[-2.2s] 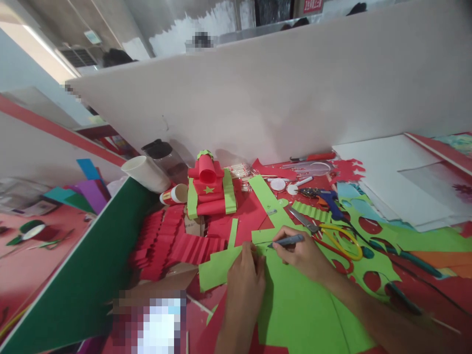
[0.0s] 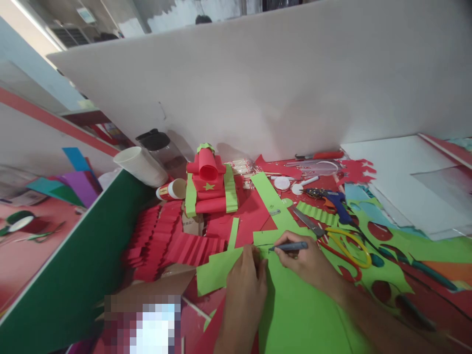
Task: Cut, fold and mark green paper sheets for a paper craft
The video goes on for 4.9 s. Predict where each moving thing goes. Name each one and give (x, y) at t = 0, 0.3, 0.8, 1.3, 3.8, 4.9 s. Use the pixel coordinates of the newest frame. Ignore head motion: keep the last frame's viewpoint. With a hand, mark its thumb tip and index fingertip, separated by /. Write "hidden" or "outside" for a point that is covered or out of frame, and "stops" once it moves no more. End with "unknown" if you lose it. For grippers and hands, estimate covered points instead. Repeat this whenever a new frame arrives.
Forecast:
grey-blue pen: (291, 247) (298, 242) (303, 249) (323, 264) hidden (300, 248)
left hand: (260, 261)/(260, 259) (261, 261)/(262, 253) (255, 254)/(256, 251) (260, 262)/(256, 245) outside/(325, 318) (258, 254)/(256, 247)
right hand: (277, 252)/(279, 254) (282, 242)/(275, 238) (288, 256)/(285, 254) (304, 282)/(298, 276) unknown

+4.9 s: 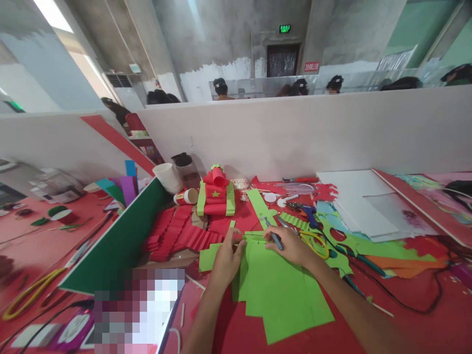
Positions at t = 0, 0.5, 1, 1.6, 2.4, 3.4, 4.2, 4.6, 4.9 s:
grey-blue pen: (275, 238) (274, 238) (278, 239) (305, 216) (282, 231) (280, 231) stops
green paper sheet: (271, 278) (271, 280) (270, 277) (280, 233) (271, 267) stops
green paper sheet: hidden hidden hidden (270, 290) (266, 305) stops
left hand: (245, 241)/(244, 239) (253, 246)/(249, 254) (252, 243)/(248, 252) (252, 252)/(250, 250) (254, 244)/(257, 233) stops
right hand: (266, 247)/(265, 242) (263, 243)/(262, 242) (267, 245)/(265, 241) (294, 215)/(292, 213) (271, 237)/(272, 234) (269, 236)/(271, 233) (268, 238)/(272, 233) (265, 238)/(269, 237) (265, 239)/(269, 237)

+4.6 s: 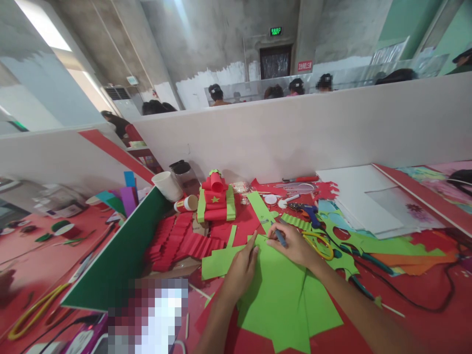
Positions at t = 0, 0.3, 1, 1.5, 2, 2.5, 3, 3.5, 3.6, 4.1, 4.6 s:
green paper sheet: (276, 274) (276, 275) (276, 275) (276, 274) (276, 276) (276, 277) (276, 277) (277, 279) (277, 278) (279, 281) (280, 284)
left hand: (259, 249)/(260, 236) (259, 248)/(258, 235) (259, 248)/(258, 235) (259, 247)/(257, 235) (259, 248)/(257, 234) (259, 248)/(258, 234) (259, 248)/(257, 234) (259, 248)/(257, 234) (259, 248)/(257, 234) (261, 250)/(259, 238) (262, 257)/(259, 256)

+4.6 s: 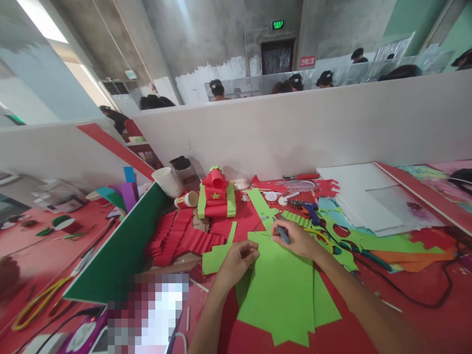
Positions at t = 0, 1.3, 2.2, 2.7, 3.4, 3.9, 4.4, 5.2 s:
grey-blue pen: (282, 233) (274, 236) (274, 239) (274, 239) (275, 237) (280, 248) (279, 248) (278, 244)
left hand: (262, 253)/(259, 252) (254, 254)/(255, 255) (254, 254)/(253, 251) (254, 254)/(254, 252) (253, 253)/(254, 254) (242, 251)/(245, 243) (249, 257)/(252, 248) (248, 247)/(250, 249)
right hand: (274, 239)/(273, 237) (266, 235)/(260, 235) (266, 244)/(268, 248) (265, 244)/(267, 247) (267, 238)/(263, 237) (272, 256)/(268, 252) (274, 258)/(269, 255) (270, 251)/(266, 247)

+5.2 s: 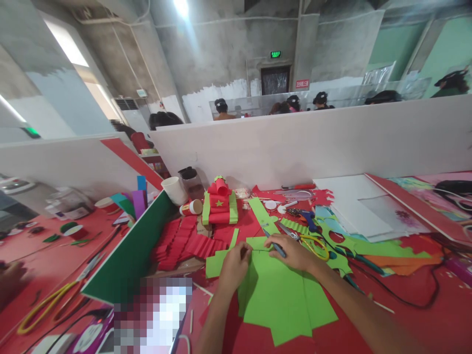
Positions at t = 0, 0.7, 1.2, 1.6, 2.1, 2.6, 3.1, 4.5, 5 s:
grey-blue pen: (277, 248) (280, 246) (280, 244) (280, 242) (283, 234) (278, 241) (276, 243) (268, 226) (281, 241)
green paper sheet: (279, 286) (272, 280) (271, 273) (271, 271) (271, 270) (269, 270) (269, 275) (270, 283) (269, 288)
left hand: (249, 252)/(252, 254) (256, 253)/(251, 258) (249, 252)/(248, 242) (252, 250)/(247, 234) (250, 247)/(251, 234) (251, 245)/(251, 237) (258, 246)/(259, 236) (258, 251)/(260, 245) (260, 248)/(263, 247)
right hand: (270, 255)/(266, 251) (271, 252)/(270, 248) (274, 246)/(271, 244) (272, 245)/(271, 244) (273, 240)/(271, 230) (270, 246)/(266, 236) (271, 248)/(263, 237) (265, 231)/(262, 227) (268, 242)/(268, 236)

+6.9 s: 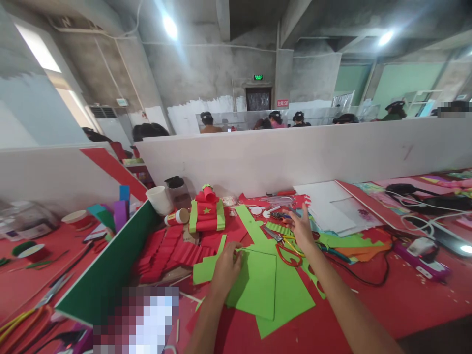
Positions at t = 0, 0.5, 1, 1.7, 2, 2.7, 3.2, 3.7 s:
green paper sheet: (255, 283) (255, 284) (258, 284) (253, 284) (254, 279) (244, 245) (242, 234) (246, 238)
left hand: (241, 252)/(243, 248) (236, 257)/(237, 243) (237, 259)/(240, 244) (236, 252)/(236, 253) (232, 247)/(233, 249) (220, 241)/(220, 237) (225, 240)/(222, 229) (230, 240)/(224, 233)
right hand: (289, 212)/(299, 202) (256, 260)/(251, 248) (255, 261)/(248, 250) (255, 252)/(251, 248) (255, 251)/(252, 242) (262, 233)/(259, 228) (266, 232)/(258, 238) (261, 233)/(263, 220)

